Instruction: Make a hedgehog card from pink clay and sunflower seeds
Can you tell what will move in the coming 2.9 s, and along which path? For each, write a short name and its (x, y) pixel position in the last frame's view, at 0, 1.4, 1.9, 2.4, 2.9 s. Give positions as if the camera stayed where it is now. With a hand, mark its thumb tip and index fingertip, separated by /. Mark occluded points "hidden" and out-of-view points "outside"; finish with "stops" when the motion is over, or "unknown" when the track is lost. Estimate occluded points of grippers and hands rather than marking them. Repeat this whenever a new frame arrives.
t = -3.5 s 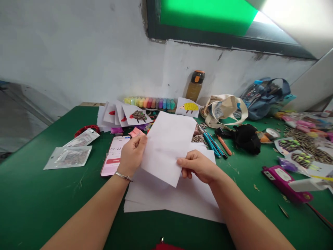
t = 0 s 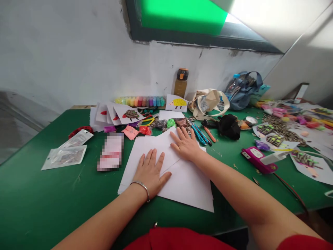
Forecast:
large white paper sheets: (170, 172) (170, 172) (170, 172) (162, 164) (162, 163)
right hand: (171, 144)/(171, 133) (187, 142)/(184, 141) (193, 161)/(194, 150) (184, 159)/(183, 145) (198, 136)/(198, 131)

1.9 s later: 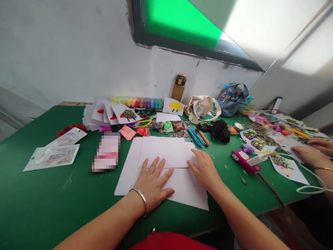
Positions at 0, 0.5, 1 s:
large white paper sheets: (166, 172) (161, 165) (160, 164)
left hand: (172, 190)/(174, 169) (169, 182)/(168, 164) (168, 168)/(169, 159)
right hand: (189, 162)/(191, 151) (181, 160)/(180, 147) (195, 138)/(194, 134)

